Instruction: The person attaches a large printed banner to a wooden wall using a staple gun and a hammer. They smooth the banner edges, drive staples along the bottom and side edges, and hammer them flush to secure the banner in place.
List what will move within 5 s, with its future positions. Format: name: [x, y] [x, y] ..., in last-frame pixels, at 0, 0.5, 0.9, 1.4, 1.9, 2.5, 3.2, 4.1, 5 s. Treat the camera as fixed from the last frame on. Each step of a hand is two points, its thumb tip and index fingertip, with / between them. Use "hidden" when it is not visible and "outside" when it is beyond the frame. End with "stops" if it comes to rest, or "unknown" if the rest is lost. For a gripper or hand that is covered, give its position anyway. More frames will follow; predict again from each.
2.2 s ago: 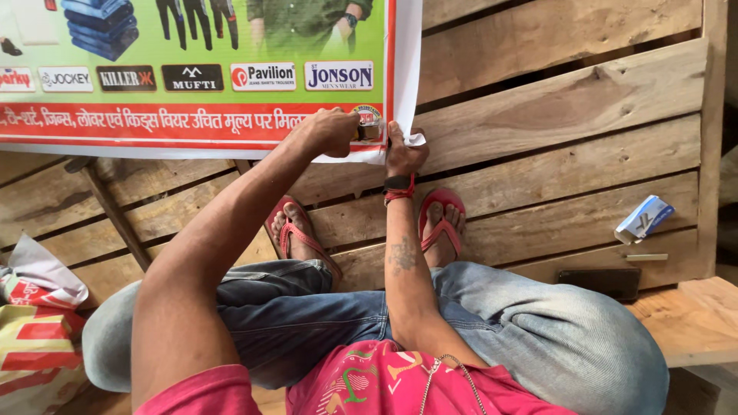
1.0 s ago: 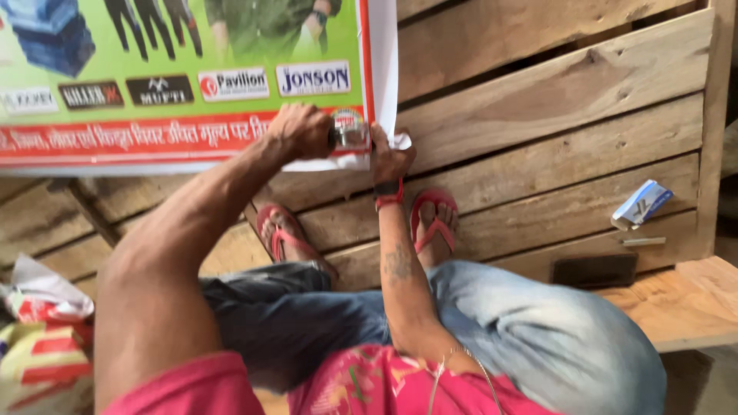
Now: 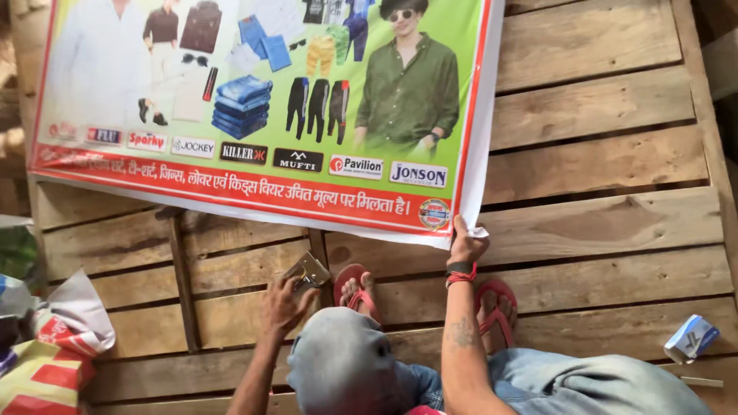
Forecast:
large printed clothing banner: [259, 98] [321, 149] [321, 163] [327, 165] [330, 161] [326, 165] [322, 170] [324, 185] [269, 84]
hammer with wooden handle: [181, 274] [181, 274] [198, 274] [395, 256] [407, 242] [402, 256] [381, 263] [336, 300] [336, 300]
left hand: [309, 293]/[292, 279] [199, 268]/[163, 274] [211, 280]/[212, 282] [378, 284]/[374, 270] [381, 274]/[376, 259] [380, 277]/[374, 267] [360, 298]/[355, 282] [314, 314]/[296, 276] [306, 278]/[294, 266]
right hand: [460, 208]/[464, 216] [464, 210]/[470, 209] [456, 216]/[463, 215] [456, 220]/[457, 222] [455, 218]/[458, 219] [461, 216]/[463, 217] [457, 219]/[460, 221] [368, 225]/[373, 233] [359, 206]/[370, 215]

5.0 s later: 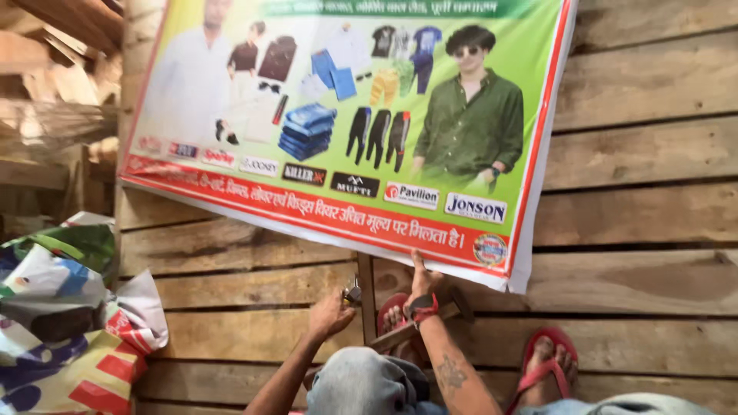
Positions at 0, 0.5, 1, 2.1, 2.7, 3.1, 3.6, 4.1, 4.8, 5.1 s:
large printed clothing banner: [340, 115] [341, 117] [334, 164] [349, 186] [356, 195] [351, 198] [372, 214] [369, 201] stops
metal staple gun with yellow grip: [349, 297] [337, 304] [361, 285] [396, 272] [395, 276] [365, 281] [322, 287] stops
hammer with wooden handle: [398, 334] [398, 334] [398, 334] [398, 334] [398, 334] [398, 334] [366, 347] [359, 348] [366, 282] [373, 280]
left hand: [356, 307]/[344, 293] [350, 316]/[350, 310] [365, 313]/[364, 298] [400, 301]/[390, 293] [399, 294]/[390, 291] [365, 306]/[362, 297] [407, 345]/[391, 320] [374, 365]/[370, 346] [378, 310]/[375, 294] [384, 303]/[378, 293]
right hand: [417, 239]/[426, 249] [410, 240]/[413, 253] [414, 249]/[415, 265] [412, 253]/[409, 274] [411, 257]/[411, 258] [410, 254]/[413, 255] [412, 256]/[417, 256] [412, 257]/[415, 256] [415, 251]/[422, 258] [417, 253]/[422, 269]

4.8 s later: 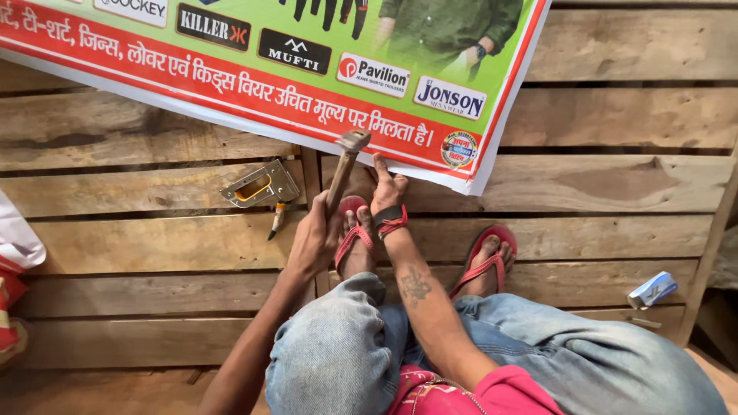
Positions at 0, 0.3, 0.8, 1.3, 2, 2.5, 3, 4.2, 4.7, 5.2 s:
large printed clothing banner: [317, 69] [317, 70] [318, 74] [394, 25] outside [337, 35] [332, 41] outside outside [351, 2]
metal staple gun with yellow grip: [264, 188] [264, 188] [264, 188] [264, 188] [264, 188] [264, 188] [264, 188] [270, 169] outside [349, 104]
hammer with wooden handle: [337, 188] [346, 185] [340, 180] [289, 236] [204, 250] stops
left hand: [336, 213]/[332, 195] [342, 204]/[334, 193] [343, 205]/[333, 196] [305, 216]/[303, 207] [238, 139]/[213, 133] [355, 105]/[350, 115] [372, 99]/[377, 106] [283, 179]/[265, 160] outside [346, 125]/[348, 112]
right hand: [376, 144]/[381, 152] [379, 146]/[383, 165] [379, 150]/[379, 160] [393, 132]/[399, 136] [466, 115]/[456, 123] [559, 74]/[546, 84] [382, 89]/[396, 103] [383, 82]/[384, 89] [386, 83]/[389, 84] [390, 87]/[389, 92]

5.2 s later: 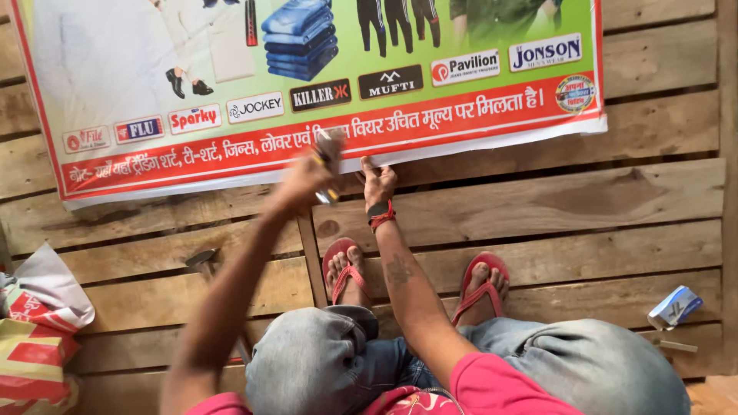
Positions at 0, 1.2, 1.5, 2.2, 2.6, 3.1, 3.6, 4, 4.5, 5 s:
large printed clothing banner: [317, 81] [343, 93] [344, 95] [328, 96] [324, 98] [308, 69] [305, 95] [298, 100] [311, 100] [319, 94]
metal staple gun with yellow grip: [327, 161] [349, 174] [351, 174] [300, 237] [296, 246] [296, 246] [296, 246] [296, 246] [296, 246] [289, 241]
left hand: [327, 180]/[329, 168] [364, 188]/[355, 193] [363, 182]/[356, 183] [318, 252]/[294, 238] [229, 183]/[233, 182] [264, 161]/[261, 168] [297, 157]/[299, 164] [291, 153]/[290, 157] [291, 159]/[296, 162] [328, 258]/[298, 228]
right hand: [361, 142]/[363, 146] [364, 145]/[363, 150] [363, 146]/[363, 155] [366, 147]/[370, 153] [395, 119]/[400, 133] [453, 95]/[455, 110] [400, 133]/[406, 147] [306, 148]/[324, 161] [296, 148]/[314, 164] [300, 151]/[314, 163]

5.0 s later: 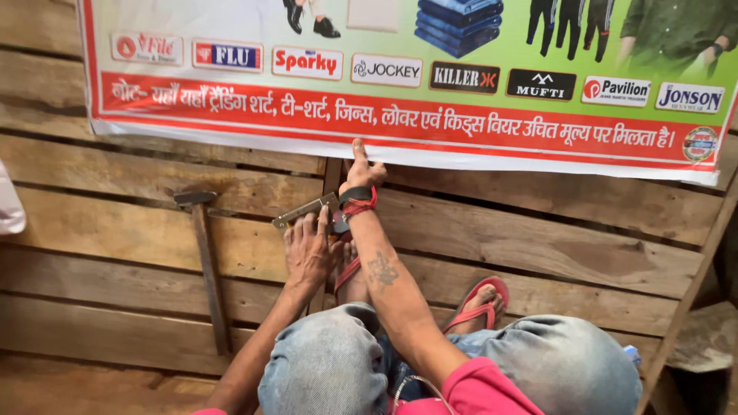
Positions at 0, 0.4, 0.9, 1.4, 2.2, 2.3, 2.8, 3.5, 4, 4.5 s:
large printed clothing banner: [404, 75] [420, 67] [423, 77] [413, 82] [431, 79] [430, 85] [426, 78] outside [434, 27] [422, 32]
metal staple gun with yellow grip: [307, 213] [308, 212] [303, 194] [341, 159] [355, 169] [340, 192] [295, 242] stops
left hand: [342, 243]/[324, 204] [323, 242]/[311, 212] [296, 219]/[291, 211] [334, 184]/[332, 176] [343, 182]/[333, 181] [330, 206]/[318, 203] [259, 161]/[253, 161] [270, 127]/[261, 129] [296, 161]/[287, 160] [291, 157]/[285, 156]
right hand: [360, 127]/[367, 144] [359, 126]/[368, 159] [361, 125]/[365, 157] [359, 129]/[357, 155] [353, 128]/[356, 161] [356, 129]/[358, 161] [376, 133]/[387, 149] [414, 137]/[410, 149] [448, 158]/[451, 161] [526, 151]/[515, 137]

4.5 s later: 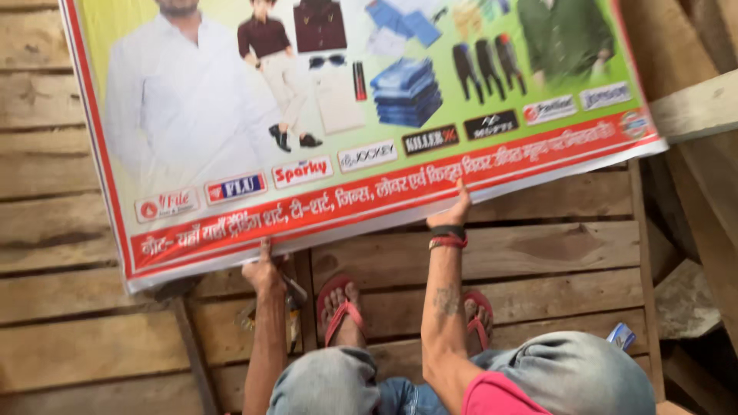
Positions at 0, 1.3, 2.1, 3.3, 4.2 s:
large printed clothing banner: [352, 110] [363, 142] [357, 151] [368, 156] [354, 160]
metal staple gun with yellow grip: [288, 300] [257, 296] [261, 282] [299, 222] [262, 287]
left hand: [267, 235]/[261, 237] [298, 317]/[267, 291] [261, 311]/[250, 300] [305, 245]/[294, 248] [281, 303]/[255, 294]
right hand: [463, 176]/[452, 169] [313, 203]/[329, 215] [295, 203]/[322, 226] [307, 199]/[321, 224] [299, 207]/[322, 229]

